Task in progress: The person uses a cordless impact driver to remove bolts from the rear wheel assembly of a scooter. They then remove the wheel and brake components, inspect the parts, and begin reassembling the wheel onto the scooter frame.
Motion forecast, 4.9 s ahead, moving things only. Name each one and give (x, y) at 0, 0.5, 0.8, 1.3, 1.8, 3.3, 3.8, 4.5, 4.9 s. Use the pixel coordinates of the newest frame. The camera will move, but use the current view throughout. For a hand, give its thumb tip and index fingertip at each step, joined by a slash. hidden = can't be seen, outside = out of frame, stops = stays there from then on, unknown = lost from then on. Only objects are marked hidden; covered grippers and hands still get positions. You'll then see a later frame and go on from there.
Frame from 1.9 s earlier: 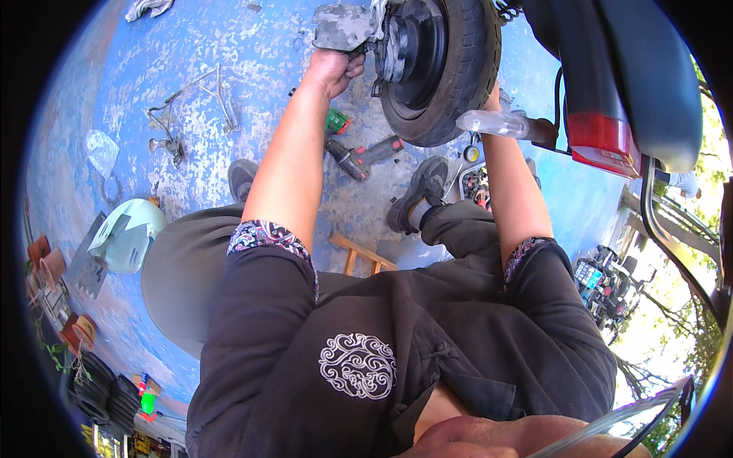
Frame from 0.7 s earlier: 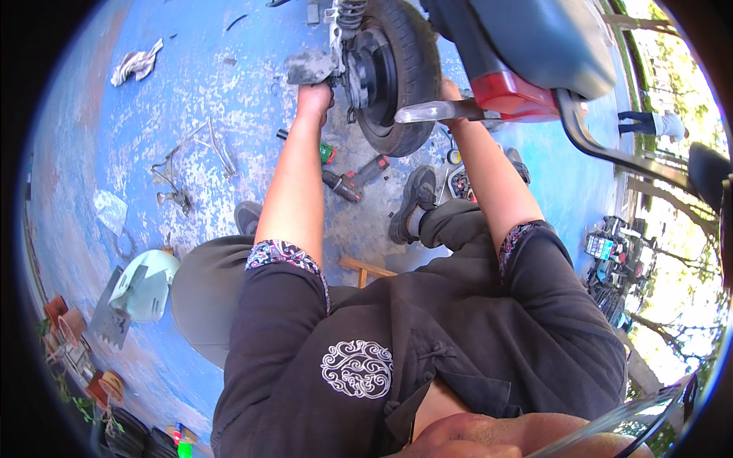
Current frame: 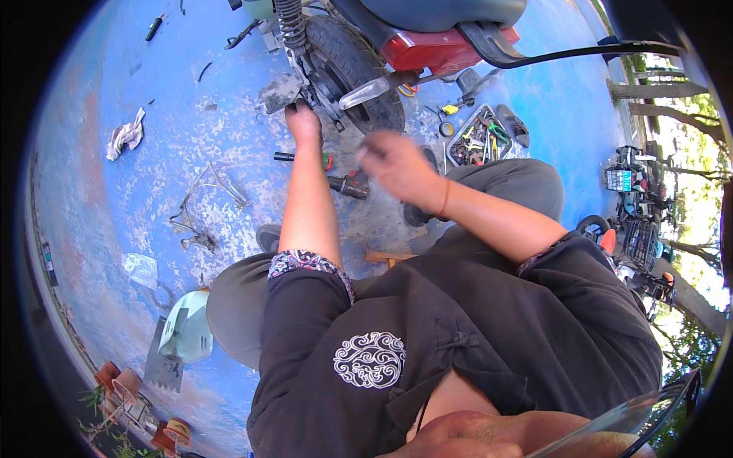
scooter wheel with black tire and hub motor: (353, 76) (351, 77) (349, 75) (349, 75) (349, 75) (355, 93) (361, 89) (359, 78) (350, 77)
left hand: (301, 99)/(301, 98) (313, 94)/(316, 97) (286, 102)/(296, 104) (290, 38)/(306, 38) (296, 43)/(299, 47) (293, 99)/(306, 112) (288, 95)/(298, 101) (295, 87)/(299, 87) (293, 106)/(298, 109)
right hand: (367, 143)/(371, 142) (338, 149)/(336, 136) (384, 192)/(381, 179) (378, 190)/(370, 175) (377, 188)/(369, 173) (385, 77)/(380, 64) (386, 70)/(382, 65) (387, 62)/(383, 61) (391, 62)/(388, 63)

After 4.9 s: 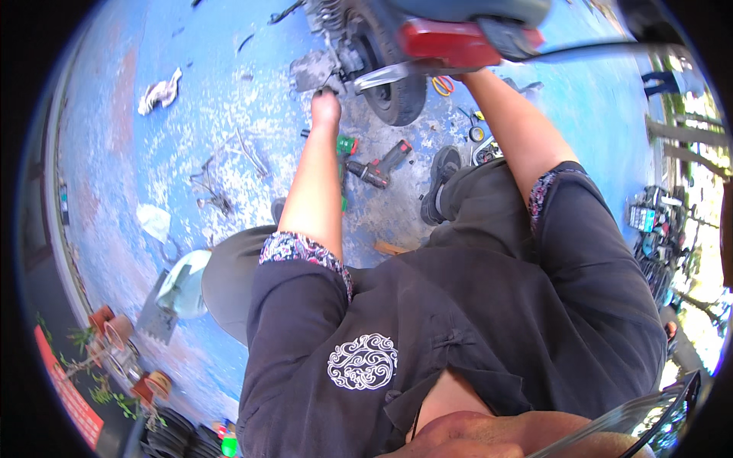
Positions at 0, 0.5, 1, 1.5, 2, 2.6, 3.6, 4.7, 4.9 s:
left hand: (330, 86)/(335, 90) (346, 133)/(340, 136) (353, 182)/(346, 182) (353, 175)/(345, 177) (334, 169)/(329, 167) (397, 105)/(349, 79) (403, 68)/(370, 49) (395, 73)/(362, 55) (386, 78)/(363, 60)
right hand: (431, 58)/(429, 59) (473, 56)/(478, 50) (493, 108)/(488, 108) (436, 131)/(433, 126) (400, 86)/(394, 79) (402, 43)/(395, 43) (394, 42)/(391, 39) (404, 52)/(396, 56) (407, 65)/(402, 68)

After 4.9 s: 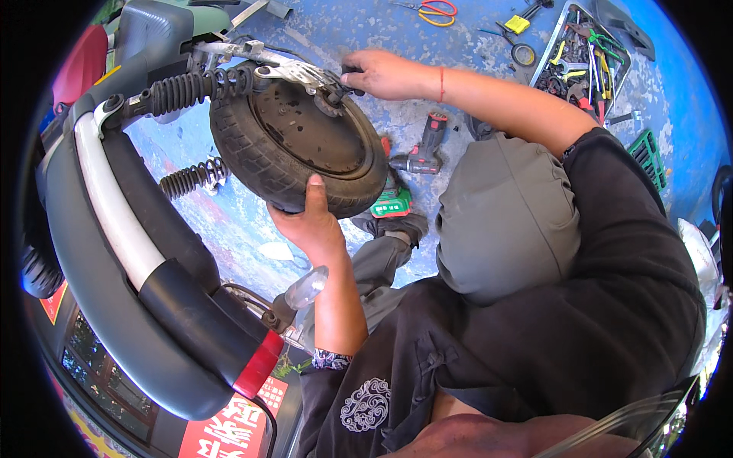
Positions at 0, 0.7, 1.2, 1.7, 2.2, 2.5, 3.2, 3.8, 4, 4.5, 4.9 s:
left hand: (307, 181)/(278, 172) (296, 190)/(269, 177) (292, 183)/(264, 174) (286, 169)/(264, 162) (294, 170)/(269, 163) (294, 170)/(268, 164) (296, 170)/(267, 161) (271, 164)/(251, 154) (267, 162)/(248, 151) (262, 160)/(244, 147) (254, 155)/(240, 144)
right hand: (340, 79)/(344, 75) (350, 99)/(325, 84) (336, 94)/(318, 66) (331, 76)/(310, 51) (317, 43)/(312, 41) (310, 47)/(307, 45) (305, 60)/(303, 58) (303, 62)/(304, 58) (303, 62)/(306, 58) (303, 62)/(304, 56) (305, 58)/(304, 52)

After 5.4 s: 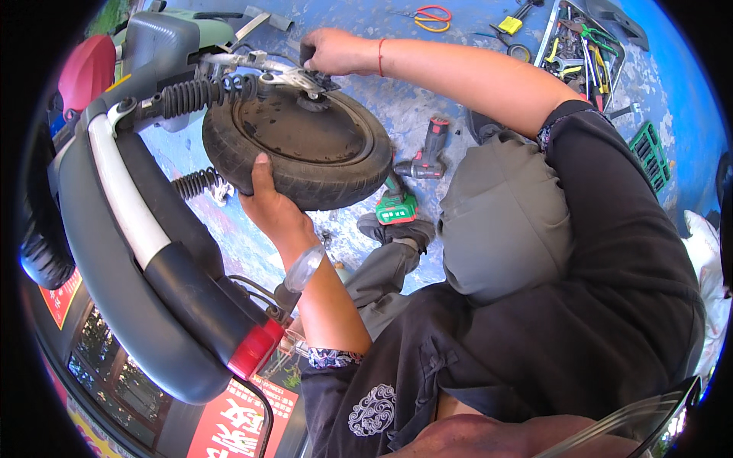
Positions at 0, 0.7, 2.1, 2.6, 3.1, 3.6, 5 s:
right hand: (306, 68)/(306, 62) (312, 77)/(323, 75) (299, 56)/(303, 57) (299, 66)/(303, 64) (297, 68)/(307, 60) (301, 70)/(306, 65) (289, 68)/(305, 66)

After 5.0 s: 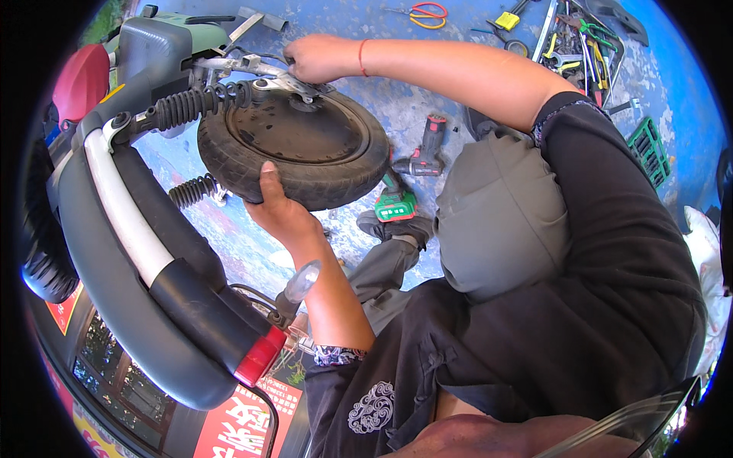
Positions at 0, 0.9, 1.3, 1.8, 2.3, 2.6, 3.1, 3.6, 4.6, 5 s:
right hand: (284, 71)/(300, 68) (281, 67)/(295, 65) (297, 67)/(304, 62) (312, 74)/(317, 71) (302, 66)/(305, 57) (299, 77)/(295, 75) (289, 78)/(290, 76) (299, 80)/(301, 78) (301, 78)/(302, 77) outside

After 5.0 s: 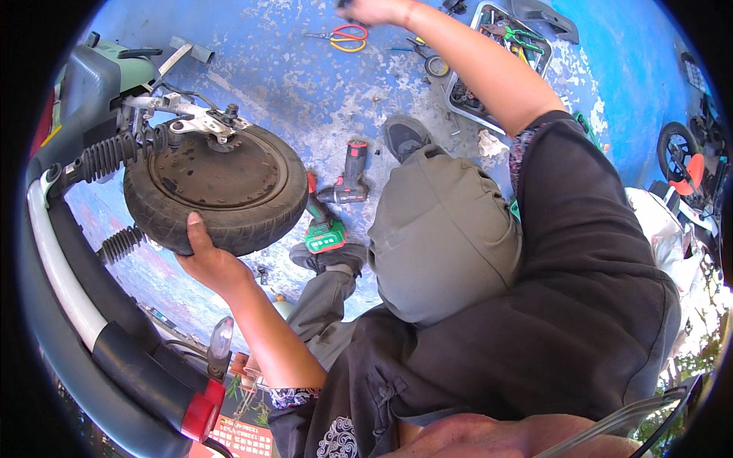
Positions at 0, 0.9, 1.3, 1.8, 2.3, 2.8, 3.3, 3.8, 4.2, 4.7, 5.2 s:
scooter wheel with black tire and hub motor: (215, 185) (219, 189) (218, 191) (218, 197) (220, 192) (222, 189) (221, 190) (222, 191) (220, 190) (220, 196) (246, 207)
small yellow brush: (420, 41) (420, 41) (420, 41) (420, 41) (420, 41) (420, 41) (420, 41) (420, 41) (420, 41) (434, 19) (436, 29)
right hand: (335, 20)/(340, 17) (393, 78)/(389, 71) (391, 79)/(391, 69) (369, 134)/(363, 128) (361, 102)/(352, 97) (443, 105)/(437, 97) (433, 106)/(432, 103) (400, 96)/(397, 90) (406, 70)/(400, 61) (440, 21)/(443, 19) (446, 29)/(441, 19)

